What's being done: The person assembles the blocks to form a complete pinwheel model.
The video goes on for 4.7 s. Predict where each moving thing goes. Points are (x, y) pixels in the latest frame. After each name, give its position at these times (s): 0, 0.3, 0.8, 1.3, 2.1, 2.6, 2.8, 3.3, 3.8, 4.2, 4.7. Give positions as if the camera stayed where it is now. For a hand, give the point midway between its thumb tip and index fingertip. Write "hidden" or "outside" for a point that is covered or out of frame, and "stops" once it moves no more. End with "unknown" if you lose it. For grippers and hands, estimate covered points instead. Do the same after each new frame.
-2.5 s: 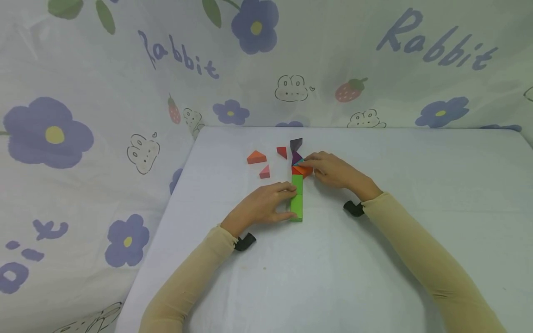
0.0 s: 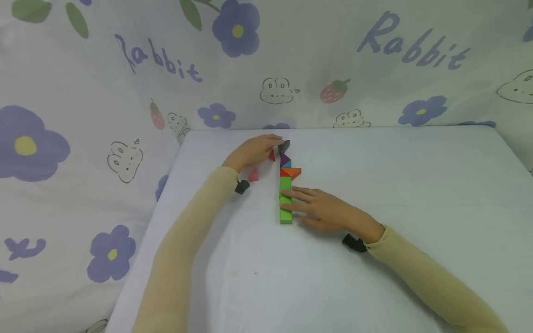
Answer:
dark gray triangular block: (284, 146) (281, 146) (276, 146) (259, 153) (238, 162) stops
small pink triangular block: (254, 176) (254, 176) (254, 176) (254, 176) (254, 176) (254, 175) (259, 174) (265, 168) (271, 168) (275, 165) (276, 165)
small red triangular block: (272, 155) (272, 155) (269, 154) (249, 160) (227, 168) (228, 163) stops
left hand: (273, 145) (273, 147) (271, 152) (252, 157) (229, 165) (250, 176) (256, 174) (256, 168) (263, 169) (265, 169) (267, 168)

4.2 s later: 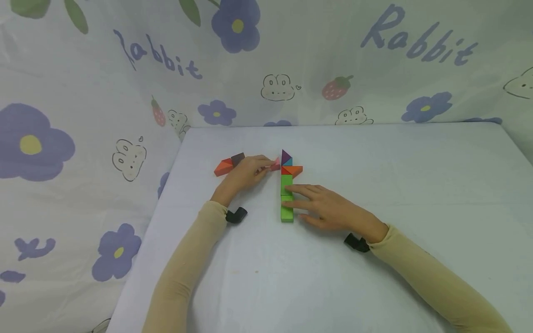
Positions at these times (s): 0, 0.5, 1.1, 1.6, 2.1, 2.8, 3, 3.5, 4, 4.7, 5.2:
dark gray triangular block: (238, 158) (238, 158) (238, 158) (238, 158) (238, 158) (238, 158) (238, 158) (242, 160) (255, 166) (262, 166) (264, 166)
left hand: (266, 168) (268, 167) (268, 168) (275, 169) (273, 167) (247, 152) (232, 154) (233, 161) (248, 165) (249, 164) (252, 165)

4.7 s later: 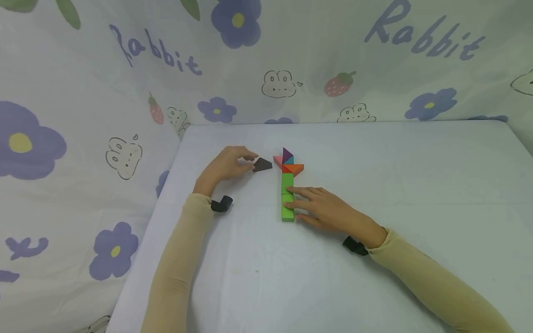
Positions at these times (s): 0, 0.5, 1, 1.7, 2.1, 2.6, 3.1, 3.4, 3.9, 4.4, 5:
small red triangular block: (231, 162) (231, 162) (231, 162) (231, 162) (231, 162) (231, 162) (231, 162) (231, 162) (231, 162) (231, 162) (241, 167)
left hand: (250, 162) (253, 163) (258, 163) (259, 164) (260, 164) (261, 164) (262, 164) (262, 163) (232, 149) (221, 158) (234, 162)

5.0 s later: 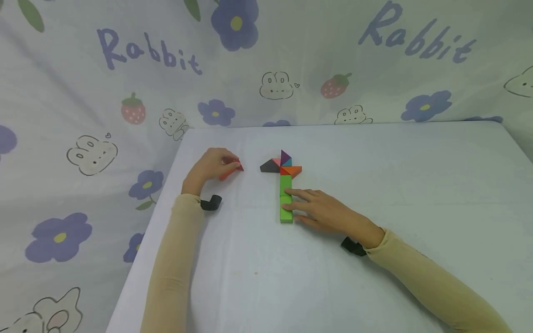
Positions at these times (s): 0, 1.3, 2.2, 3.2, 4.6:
small red triangular block: (238, 166) (249, 173) (256, 175) (251, 177) (268, 171)
left hand: (233, 163) (236, 173) (247, 178) (241, 175) (260, 182)

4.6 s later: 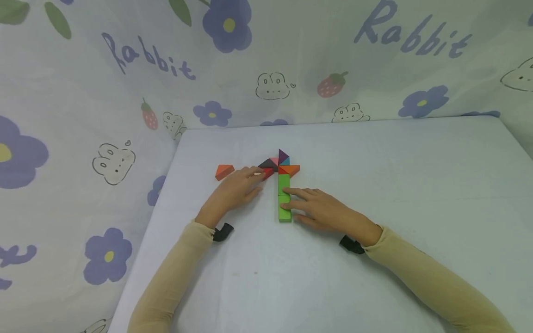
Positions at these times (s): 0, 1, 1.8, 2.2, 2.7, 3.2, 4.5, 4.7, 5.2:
orange triangular block: (224, 171) (224, 171) (224, 171) (226, 171) (234, 176) (241, 183) (270, 184) (270, 184) (273, 180)
left hand: (258, 184) (262, 185) (250, 176) (216, 174) (223, 180) (229, 187) (260, 190) (259, 192) (264, 193)

